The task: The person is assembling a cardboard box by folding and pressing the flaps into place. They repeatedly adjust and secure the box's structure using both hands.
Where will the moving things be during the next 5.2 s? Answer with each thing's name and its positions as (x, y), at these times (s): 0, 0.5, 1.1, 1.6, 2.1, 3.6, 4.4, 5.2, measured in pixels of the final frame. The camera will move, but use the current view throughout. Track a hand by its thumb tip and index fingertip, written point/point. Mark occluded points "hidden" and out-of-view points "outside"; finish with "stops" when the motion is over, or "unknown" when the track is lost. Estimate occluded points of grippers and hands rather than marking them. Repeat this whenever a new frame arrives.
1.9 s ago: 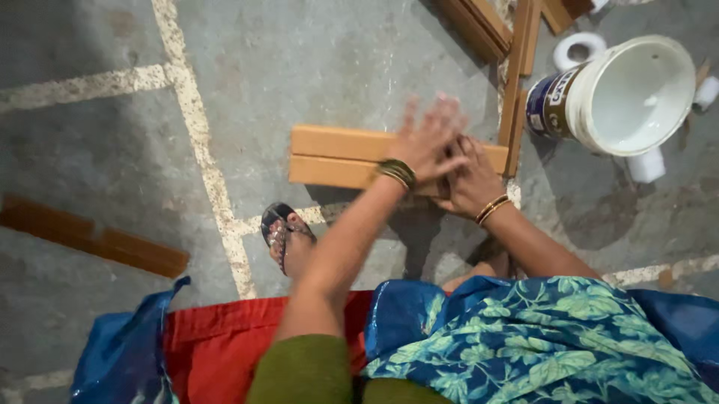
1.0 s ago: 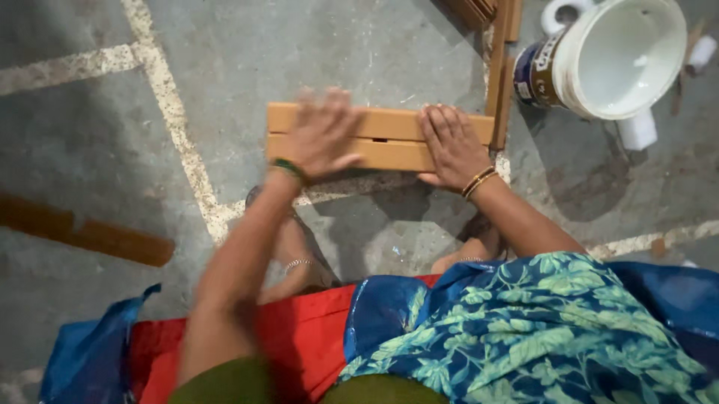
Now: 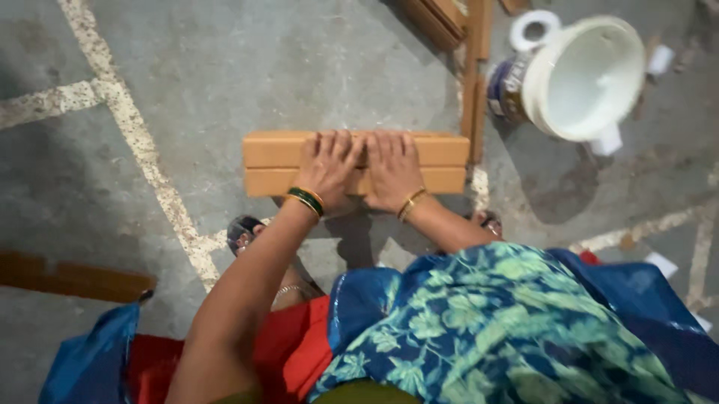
long brown cardboard box: (356, 164) (340, 179) (345, 173) (334, 179) (322, 169) (361, 177) (381, 173) (386, 165)
left hand: (357, 196)/(359, 136) (401, 200)/(414, 147) (402, 189)/(415, 147) (411, 199)/(427, 162) (419, 188)/(424, 156) (381, 183)/(385, 137) (361, 206)/(362, 152) (339, 197)/(331, 149)
right hand: (366, 192)/(369, 133) (423, 206)/(426, 145) (423, 204)/(425, 150) (423, 214)/(433, 161) (409, 202)/(428, 158) (404, 195)/(396, 147) (377, 201)/(371, 150) (351, 203)/(341, 150)

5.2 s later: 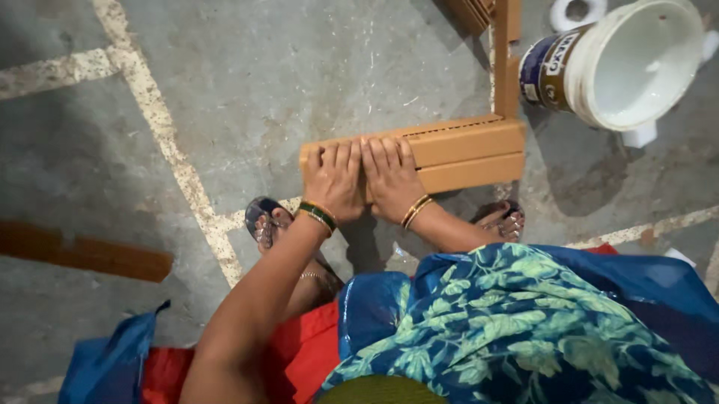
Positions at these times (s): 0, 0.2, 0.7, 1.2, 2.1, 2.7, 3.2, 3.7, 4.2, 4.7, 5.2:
long brown cardboard box: (413, 160) (412, 154) (409, 172) (416, 161) (405, 167) (415, 164) (411, 174) (413, 176) (380, 121) (340, 137) (383, 166)
left hand: (362, 193)/(355, 141) (359, 188)/(356, 142) (350, 201)/(346, 140) (339, 183)/(336, 147) (360, 201)/(366, 145) (371, 197)/(372, 146) (339, 200)/(362, 145) (349, 207)/(370, 152) (371, 186)/(350, 159) (326, 114)/(334, 123) (259, 134)/(254, 142)
right hand: (374, 200)/(366, 143) (372, 196)/(366, 143) (368, 190)/(358, 149) (358, 199)/(343, 145) (387, 203)/(383, 140) (394, 204)/(390, 145) (483, 189)/(479, 134) (485, 190)/(478, 138) (472, 149)/(517, 108) (468, 151)/(461, 145) (494, 154)/(487, 161)

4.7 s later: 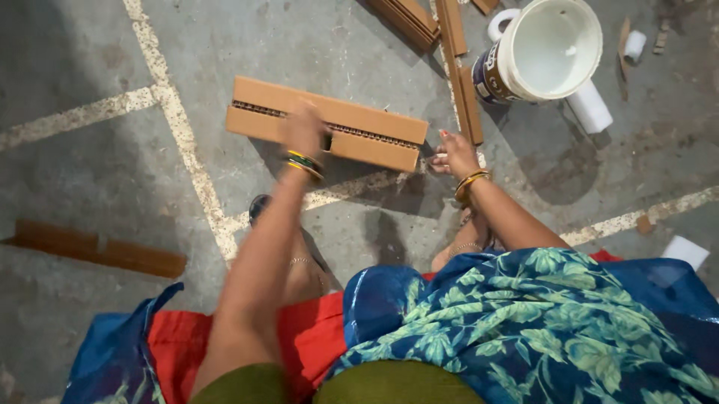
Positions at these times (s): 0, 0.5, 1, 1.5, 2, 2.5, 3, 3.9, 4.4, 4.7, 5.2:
long brown cardboard box: (327, 125) (366, 147) (362, 129) (365, 124) (366, 137) (365, 121) (363, 124) (368, 119) (356, 112) (360, 119) (363, 118)
left hand: (312, 104)/(321, 114) (257, 121)/(254, 133) (387, 117)/(374, 111) (388, 110)/(377, 106) (299, 99)/(296, 98) (311, 103)/(306, 96) (222, 95)/(242, 95) (271, 84)/(273, 104) (312, 97)/(298, 73) (319, 105)/(306, 78) (347, 106)/(335, 99)
right hand: (444, 132)/(440, 132) (467, 129)/(464, 140) (406, 116)/(410, 103) (406, 113)/(411, 100) (363, 112)/(368, 101) (325, 114)/(327, 97) (363, 81)/(364, 70) (361, 110)/(371, 86) (389, 115)/(394, 89) (392, 123)/(395, 99) (392, 110)/(400, 88)

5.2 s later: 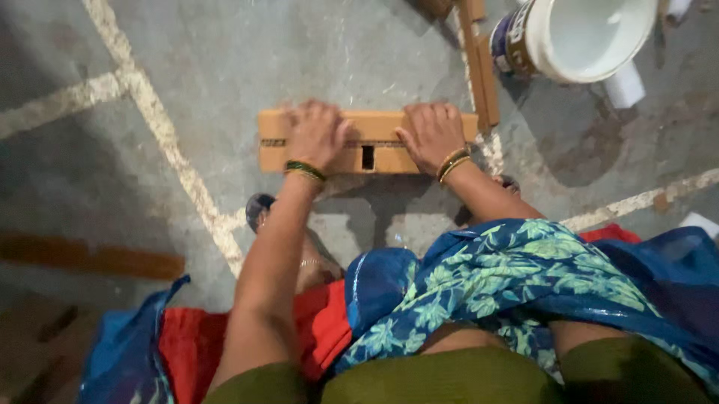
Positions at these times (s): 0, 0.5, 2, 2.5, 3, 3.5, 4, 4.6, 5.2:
long brown cardboard box: (367, 143) (371, 138) (366, 138) (373, 114) (364, 154) (371, 149) (366, 139) (365, 126) (357, 130)
left hand: (348, 128)/(335, 118) (379, 128)/(372, 115) (289, 105)/(273, 86) (238, 81)/(264, 100) (239, 131)/(244, 134) (251, 146)/(253, 150) (341, 104)/(333, 86) (339, 95)/(332, 93) (400, 98)/(395, 80)
right hand: (399, 136)/(409, 110) (385, 153)/(387, 113) (423, 139)/(428, 113) (496, 96)/(480, 105) (488, 124)/(485, 142) (493, 117)/(493, 120) (351, 114)/(357, 97) (350, 103)/(352, 72) (409, 84)/(413, 69)

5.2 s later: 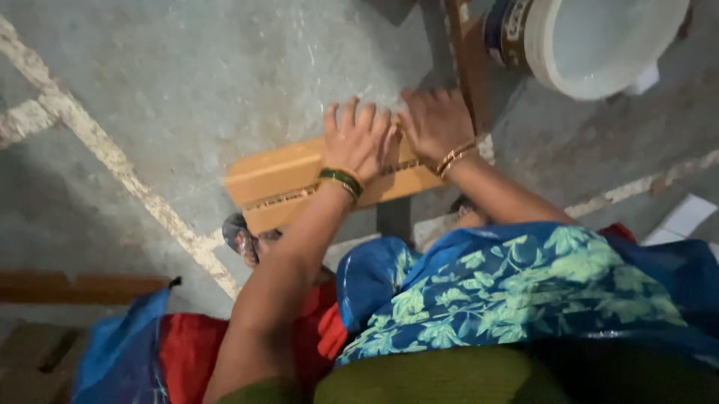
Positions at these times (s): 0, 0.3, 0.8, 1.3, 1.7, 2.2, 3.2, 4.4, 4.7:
long brown cardboard box: (344, 174) (345, 185) (344, 179) (340, 180) (350, 188) (352, 180) (351, 184) (351, 170) (351, 160)
left hand: (391, 136)/(385, 114) (391, 146)/(383, 131) (388, 138)/(376, 140) (385, 138)/(373, 141) (401, 140)/(382, 137) (379, 173)/(368, 148) (365, 223)/(352, 152) (323, 205)/(305, 148) (321, 201)/(304, 139)
right hand: (401, 120)/(405, 101) (399, 131)/(398, 109) (399, 121)/(406, 121) (396, 122)/(402, 120) (403, 124)/(412, 114) (421, 143)/(422, 134) (363, 187)/(360, 141) (318, 207)/(316, 145) (318, 198)/(315, 136)

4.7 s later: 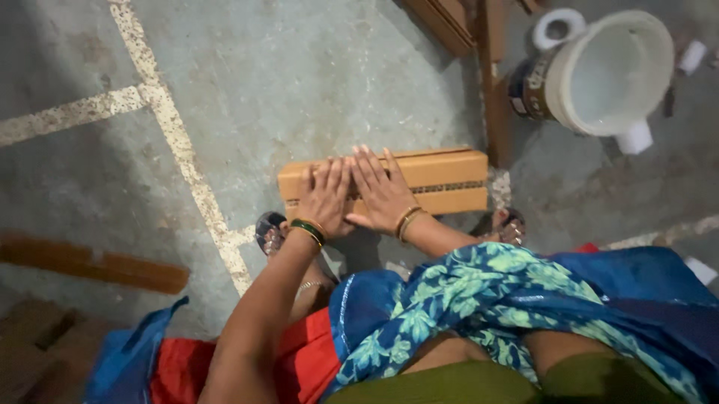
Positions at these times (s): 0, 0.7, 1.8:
long brown cardboard box: (383, 186) (370, 203) (361, 193)
left hand: (350, 223)/(343, 163) (407, 213)/(414, 174) (419, 205)/(442, 167)
right hand: (348, 218)/(353, 162) (421, 232)/(425, 175) (451, 211)/(449, 159)

